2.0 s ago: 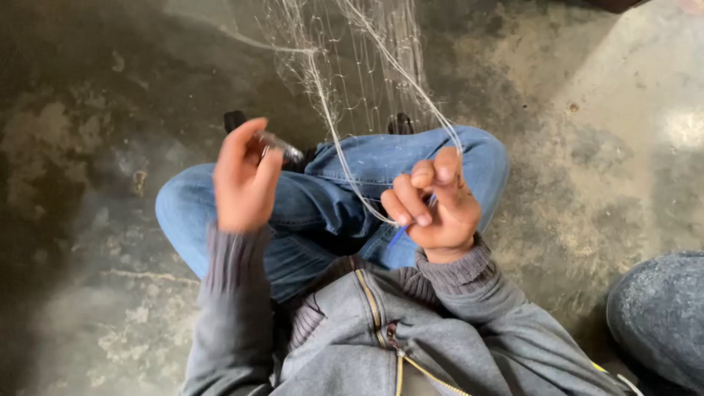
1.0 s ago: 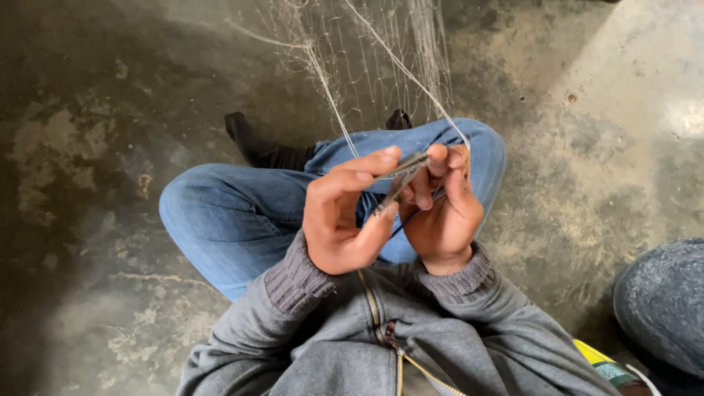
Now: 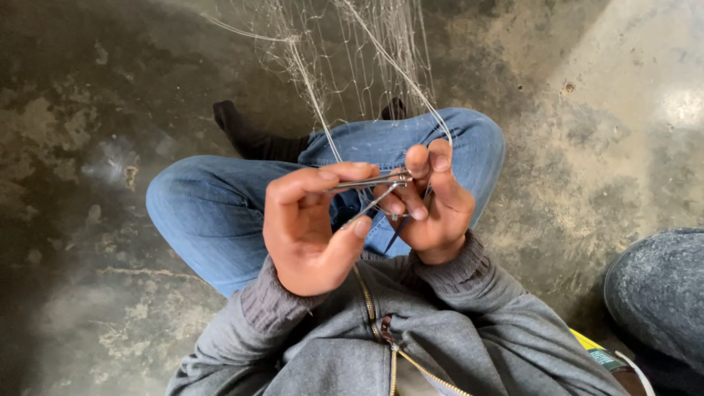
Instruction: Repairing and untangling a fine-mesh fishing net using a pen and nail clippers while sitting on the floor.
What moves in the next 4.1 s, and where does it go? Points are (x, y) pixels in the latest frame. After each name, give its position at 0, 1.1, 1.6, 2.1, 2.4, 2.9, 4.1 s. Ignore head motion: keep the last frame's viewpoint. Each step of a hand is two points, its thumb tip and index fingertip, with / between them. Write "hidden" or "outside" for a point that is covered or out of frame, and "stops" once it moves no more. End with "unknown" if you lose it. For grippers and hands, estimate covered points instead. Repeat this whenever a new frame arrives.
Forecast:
metal nail clippers: (376, 187) (370, 190) (370, 206) (362, 220) (297, 206) (349, 224) (350, 201)
blue pen-like netting needle: (405, 223) (398, 222) (419, 203) (409, 206) (402, 207) (389, 229) (376, 231)
fine-mesh fishing net with white cord: (361, 66) (359, 67) (351, 69) (346, 62) (338, 66) (342, 81) (334, 83)
left hand: (368, 221)/(329, 182) (355, 228)/(321, 189) (362, 240)/(330, 215) (343, 250)/(327, 245) (289, 241)/(236, 203) (354, 243)/(298, 227) (353, 255)/(348, 242)
right hand: (441, 166)/(444, 168) (433, 175)/(434, 183) (432, 186)/(432, 189) (425, 179)/(423, 188) (417, 173)/(418, 173) (418, 183)/(416, 190) (406, 198)/(400, 204)

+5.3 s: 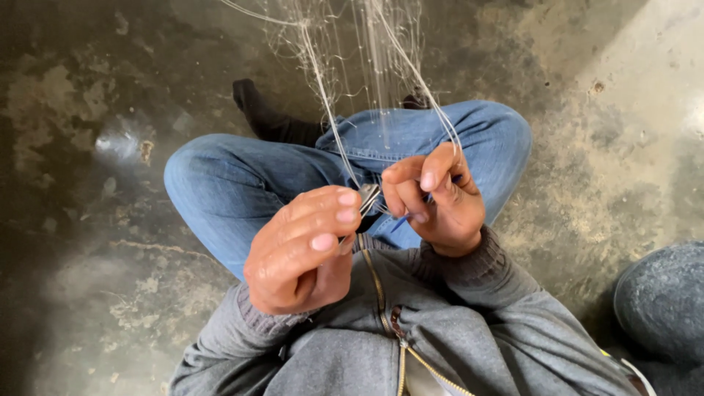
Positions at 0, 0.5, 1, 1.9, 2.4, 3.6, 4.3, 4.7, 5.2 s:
metal nail clippers: (364, 206) (242, 170) (210, 201) stops
blue pen-like netting needle: (406, 218) (405, 194) (418, 169) (378, 179) (442, 150) (366, 145) (376, 154) (371, 163) (362, 150)
fine-mesh fishing net with white cord: (365, 61) (370, 52) (390, 36) (376, 24) (389, 30) (391, 41) (390, 45) stops
left hand: (344, 236)/(327, 240) (253, 168)/(228, 134) (230, 208)/(189, 173) (346, 196)/(353, 185) (424, 104)/(437, 115) (382, 140)/(395, 124) (386, 153)/(396, 140) (382, 161)/(403, 154) (373, 151)/(387, 143)
right hand: (440, 184)/(430, 191) (431, 138)/(423, 134) (460, 113)/(448, 107) (473, 130)/(433, 136) (440, 127)/(448, 139) (408, 143)/(446, 141) (421, 128)/(451, 133) (410, 144)/(446, 133) (419, 129)/(452, 134)

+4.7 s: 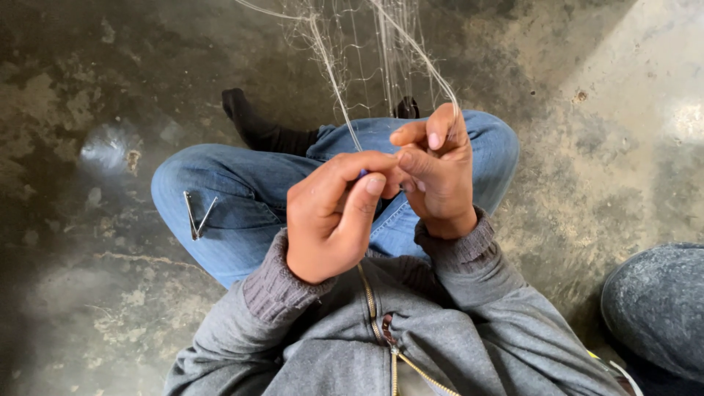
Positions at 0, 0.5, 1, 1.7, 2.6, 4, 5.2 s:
blue pen-like netting needle: (362, 176) (353, 162) (354, 177) (319, 169) (355, 178) (256, 209) (304, 203)
fine-mesh fishing net with white cord: (376, 61) (378, 61) (372, 63) (383, 67) (358, 66) (376, 67) (404, 60)
left hand: (373, 175)/(394, 167) (364, 164)/(378, 156) (357, 162)/(375, 155) (346, 164)/(346, 171) (374, 161)/(374, 161) (275, 200)/(278, 205) (313, 209)/(316, 190)
right hand: (400, 155)/(436, 143) (410, 141)/(442, 145) (396, 164)/(409, 149) (439, 145)/(431, 142) (401, 162)/(417, 140) (407, 159)/(430, 119) (452, 130)/(483, 121)

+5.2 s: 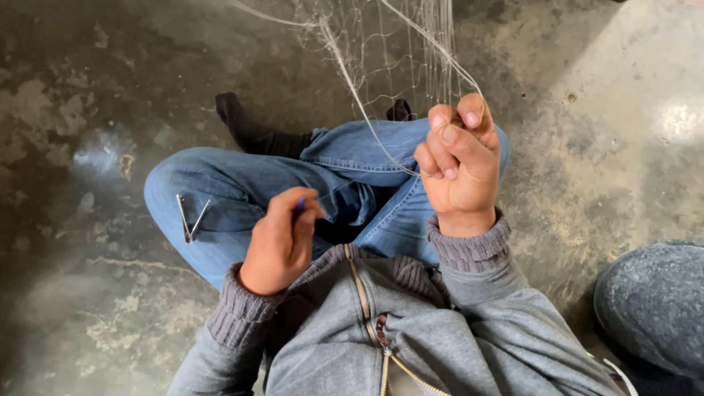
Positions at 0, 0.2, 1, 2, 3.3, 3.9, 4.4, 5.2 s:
blue pen-like netting needle: (299, 206) (307, 202) (294, 176) (381, 161) (365, 196) (295, 196) (269, 316) (376, 205)
fine-mesh fishing net with white cord: (396, 64) (397, 63) (381, 60) (355, 67) (353, 66) (360, 62) (361, 62) (383, 67)
left hand: (308, 212)/(311, 192) (306, 201)/(315, 192) (285, 178)/(309, 149) (365, 161)/(355, 154) (351, 196)/(368, 185) (315, 209)/(304, 186) (283, 308)/(328, 295) (369, 212)/(367, 192)
right hand: (443, 132)/(473, 123) (444, 132)/(477, 125) (417, 149)/(455, 140) (390, 176)/(428, 158) (401, 160)/(429, 144) (405, 166)/(431, 150) (408, 165)/(432, 149) (489, 187)/(454, 154)

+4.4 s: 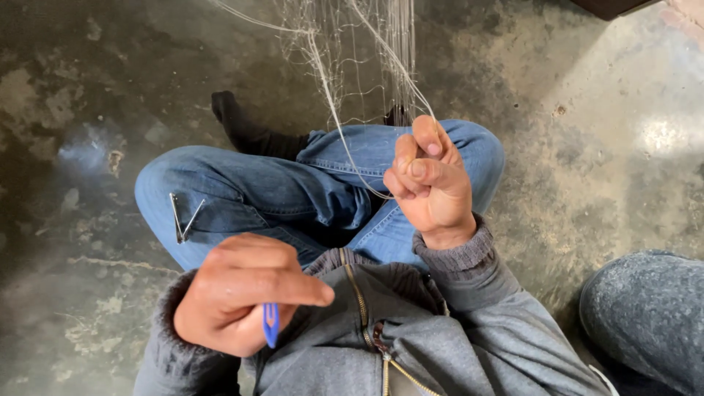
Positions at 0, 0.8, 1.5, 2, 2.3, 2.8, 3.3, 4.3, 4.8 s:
blue pen-like netting needle: (271, 319) (377, 208) (416, 184) (308, 249) (310, 283) (216, 259) (409, 260) (382, 234) (404, 305)
fine-mesh fishing net with white cord: (365, 66) (388, 71) (370, 71) (382, 70) (389, 70) (378, 69) (390, 74) (378, 66) (377, 74)
left hand: (286, 310)/(330, 298) (370, 215)/(368, 195) (407, 191)/(401, 170) (305, 231)/(332, 248) (332, 279)/(360, 276) (309, 262)/(306, 278) (410, 273)/(422, 247) (374, 199)/(409, 200) (415, 275)/(436, 278)
right hand: (409, 169)/(432, 155) (490, 194)/(455, 160) (491, 172)/(441, 168) (440, 160)/(435, 150) (421, 168)/(440, 147) (396, 165)/(429, 150) (472, 210)/(456, 163) (485, 204)/(431, 157) (423, 187)/(431, 156)

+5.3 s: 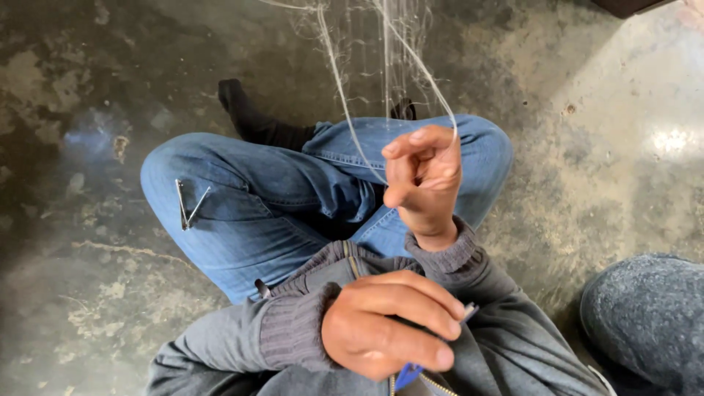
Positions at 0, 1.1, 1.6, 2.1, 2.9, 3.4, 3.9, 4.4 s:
blue pen-like netting needle: (424, 361) (278, 147) (225, 141) (182, 136) (473, 331) (390, 129) (412, 168) (151, 189)
fine-mesh fishing net with white cord: (380, 61) (373, 63) (394, 65) (404, 67) (416, 66) (400, 60) (376, 66) (394, 61)
left hand: (431, 351)/(446, 358) (277, 156)/(321, 135) (14, 128)/(42, 109) (163, 85)/(193, 101) (474, 313)/(475, 319) (365, 116)/(376, 112) (383, 161)/(391, 147) (158, 169)/(163, 176)
right hand: (387, 199)/(418, 143) (398, 174)/(421, 145) (423, 164)/(443, 137) (463, 138)/(450, 137) (425, 156)/(458, 149) (458, 140)/(444, 137) (442, 156)/(428, 155) (445, 154)/(435, 134)

